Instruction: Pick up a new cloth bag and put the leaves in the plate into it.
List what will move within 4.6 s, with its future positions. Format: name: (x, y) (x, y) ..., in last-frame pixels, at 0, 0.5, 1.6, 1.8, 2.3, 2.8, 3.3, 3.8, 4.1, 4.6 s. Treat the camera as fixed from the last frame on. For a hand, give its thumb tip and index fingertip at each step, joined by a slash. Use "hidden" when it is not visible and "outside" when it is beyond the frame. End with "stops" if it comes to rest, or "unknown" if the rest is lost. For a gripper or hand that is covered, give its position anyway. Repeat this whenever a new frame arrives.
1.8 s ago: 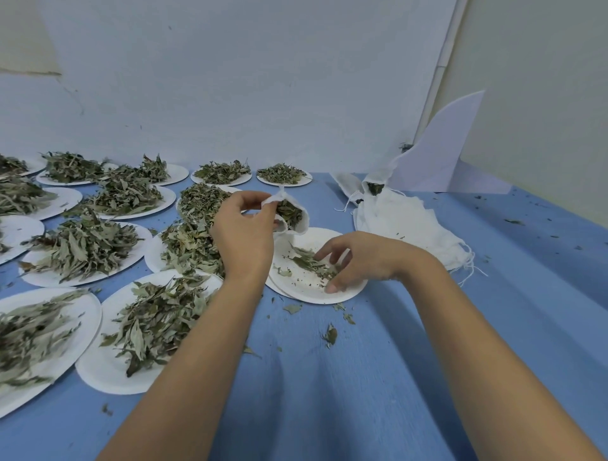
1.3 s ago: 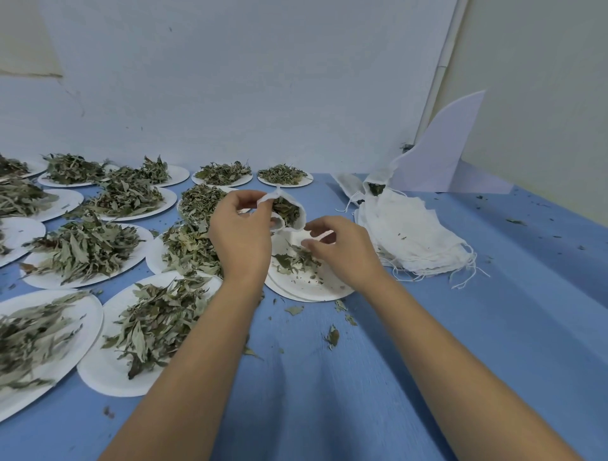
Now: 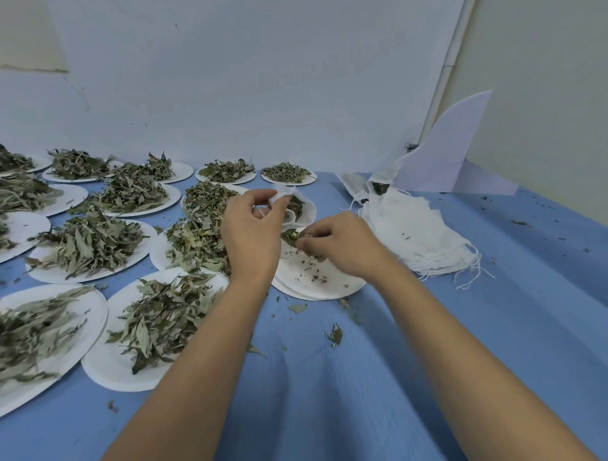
white cloth drawstring bag: (295, 207) (296, 210) (293, 197) (296, 192) (307, 191) (293, 192) (267, 188) (296, 206) (276, 211) (307, 205)
small pinch of dried leaves: (297, 240) (314, 225) hidden hidden hidden hidden hidden hidden hidden hidden
left hand: (285, 192)/(278, 192) (299, 208)/(298, 205) (328, 214)/(328, 225) (329, 218)/(332, 228) (335, 236)/(322, 226) (314, 223)/(307, 223) (283, 199)/(274, 206) (306, 214)/(290, 219) (258, 233)/(262, 219) (307, 203)/(295, 204)
right hand: (297, 239)/(301, 249) (334, 228)/(335, 234) (339, 221)/(338, 236) (336, 225)/(326, 230) (328, 221)/(326, 235) (314, 223)/(309, 229) (300, 214)/(286, 208) (310, 211)/(308, 214) (279, 236)/(280, 235) (308, 209)/(316, 194)

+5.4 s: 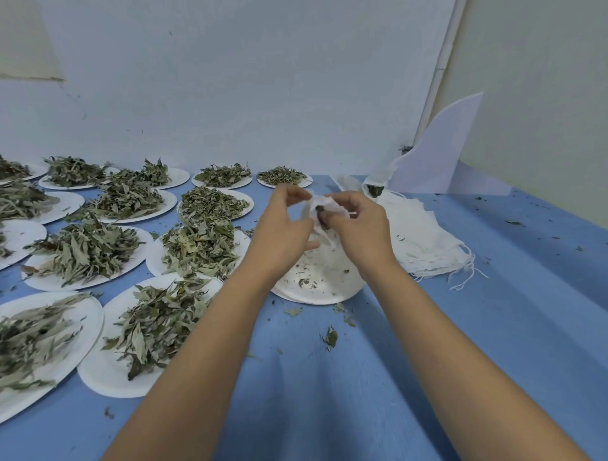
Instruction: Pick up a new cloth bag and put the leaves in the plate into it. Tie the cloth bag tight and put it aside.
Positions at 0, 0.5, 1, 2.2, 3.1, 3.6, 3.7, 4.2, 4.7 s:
white cloth drawstring bag: (322, 215) (300, 209) (344, 189) (326, 190) stops
white cloth drawstring bag: (414, 233) (414, 233) (414, 233) (414, 233) (401, 219) (388, 206) (384, 217) (333, 190) (242, 207)
left hand: (307, 219)/(314, 194) (286, 213)/(292, 199) (273, 202)/(287, 176) (269, 210)/(283, 203) (301, 221)/(318, 216) (299, 226)/(315, 217) (301, 227)/(318, 220) (319, 194)/(303, 202) (234, 188)/(230, 197)
right hand: (323, 210)/(321, 199) (292, 209)/(296, 206) (359, 206)/(361, 206) (312, 218)/(300, 214) (394, 250)/(389, 250) (389, 224)/(382, 213) (394, 233)/(386, 221) (347, 187)/(339, 181) (313, 233)/(308, 226)

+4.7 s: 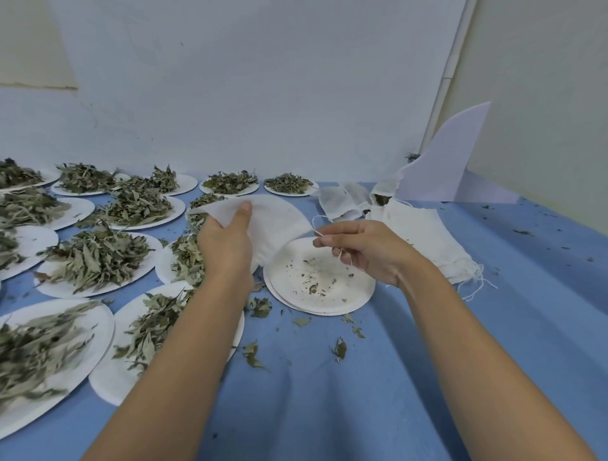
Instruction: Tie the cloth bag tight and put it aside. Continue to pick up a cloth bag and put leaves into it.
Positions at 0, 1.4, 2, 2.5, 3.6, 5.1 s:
white cloth drawstring bag: (260, 223) (277, 217) (303, 210) (307, 225) (179, 209) (236, 198)
paper plate of dried leaves: (160, 340) (160, 340) (160, 340) (160, 340) (160, 340) (320, 265)
left hand: (244, 198)/(240, 206) (261, 208)/(263, 202) (293, 218)/(298, 209) (303, 217)/(310, 208) (207, 172)/(205, 173) (232, 162)/(229, 162)
right hand: (322, 243)/(317, 235) (311, 223)/(306, 224) (303, 210)/(300, 211) (312, 214)/(318, 207) (258, 284)/(260, 292) (363, 252)/(376, 254)

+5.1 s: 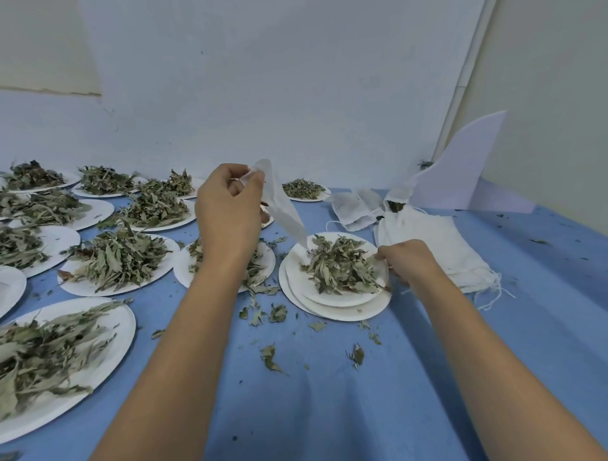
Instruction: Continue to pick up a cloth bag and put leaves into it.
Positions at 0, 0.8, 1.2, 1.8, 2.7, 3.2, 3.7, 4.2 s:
white cloth drawstring bag: (275, 200) (281, 205) (310, 232) (297, 237) (292, 229) (294, 215) (293, 207) (265, 212)
handful of dried leaves: hidden hidden hidden (328, 263) (326, 255) (333, 246) (343, 229) (335, 233)
left hand: (254, 166)/(251, 167) (262, 174)/(260, 175) (301, 207)/(306, 201) (279, 220)/(281, 218) (272, 216)/(275, 212) (277, 213)/(279, 210) (287, 206)/(283, 198) (290, 222)/(280, 212)
right hand: (378, 258)/(392, 260) (371, 237)/(373, 239) (314, 218)/(314, 205) (312, 260)/(331, 241) (328, 264)/(336, 243) (340, 240)/(337, 228) (351, 233)/(349, 221) (336, 235)/(334, 222)

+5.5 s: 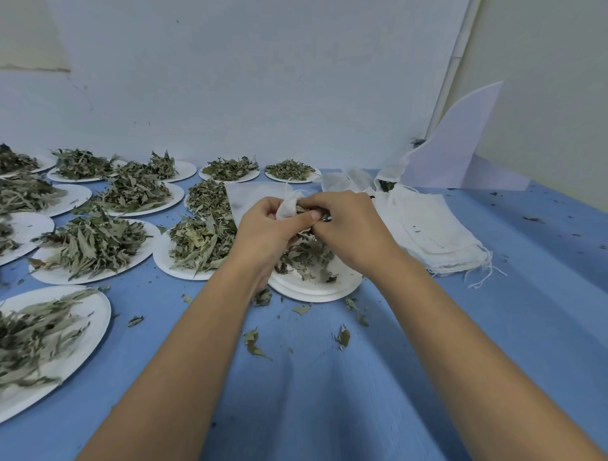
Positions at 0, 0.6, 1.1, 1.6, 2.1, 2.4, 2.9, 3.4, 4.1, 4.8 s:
white cloth drawstring bag: (261, 198) (255, 194) (270, 189) (272, 189) (267, 209) (273, 201) (270, 199) (256, 202) (282, 188) (296, 204)
handful of dried leaves: (309, 212) (294, 206) (298, 204) (298, 204) (286, 214) (279, 220) (279, 218) (271, 214) (285, 203) (302, 210)
left hand: (319, 215)/(298, 206) (302, 206)/(280, 202) (307, 207)/(286, 202) (308, 214)/(292, 206) (259, 216)/(257, 209) (269, 199)/(262, 201) (275, 199)/(263, 204) (258, 194)/(250, 206) (271, 207)/(265, 192) (284, 201)/(281, 179)
right hand: (319, 217)/(296, 199) (308, 211)/(305, 187) (311, 204)/(306, 202) (304, 195)/(301, 193) (287, 219)/(284, 225) (280, 231)/(285, 207) (284, 224)/(290, 192) (267, 234)/(285, 213) (295, 216)/(292, 210) (315, 208)/(309, 208)

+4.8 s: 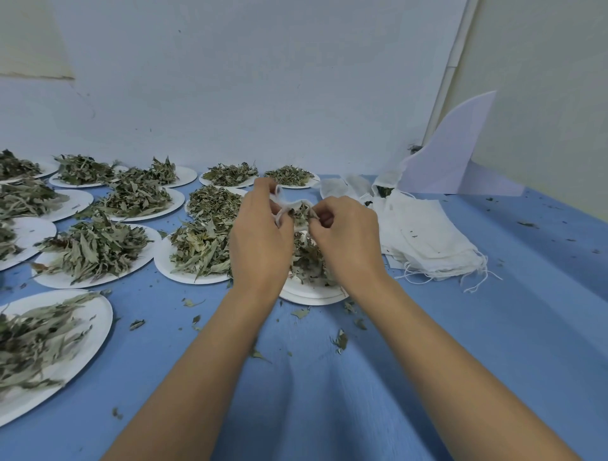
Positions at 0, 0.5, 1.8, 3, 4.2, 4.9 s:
white cloth drawstring bag: (295, 210) (289, 208) (300, 207) (283, 198) (275, 196) (275, 195)
handful of dried leaves: (301, 216) (293, 214) (305, 204) (282, 200) (274, 196) (275, 195)
left hand: (284, 207)/(280, 185) (280, 193)/(274, 225) (300, 201)/(292, 196) (268, 189)/(262, 194) (258, 185)/(250, 189) (259, 188)/(251, 190)
right hand: (313, 214)/(308, 214) (304, 208)/(301, 205) (312, 204)/(312, 196) (325, 283)/(309, 244) (305, 257)/(292, 244) (312, 257)/(302, 251)

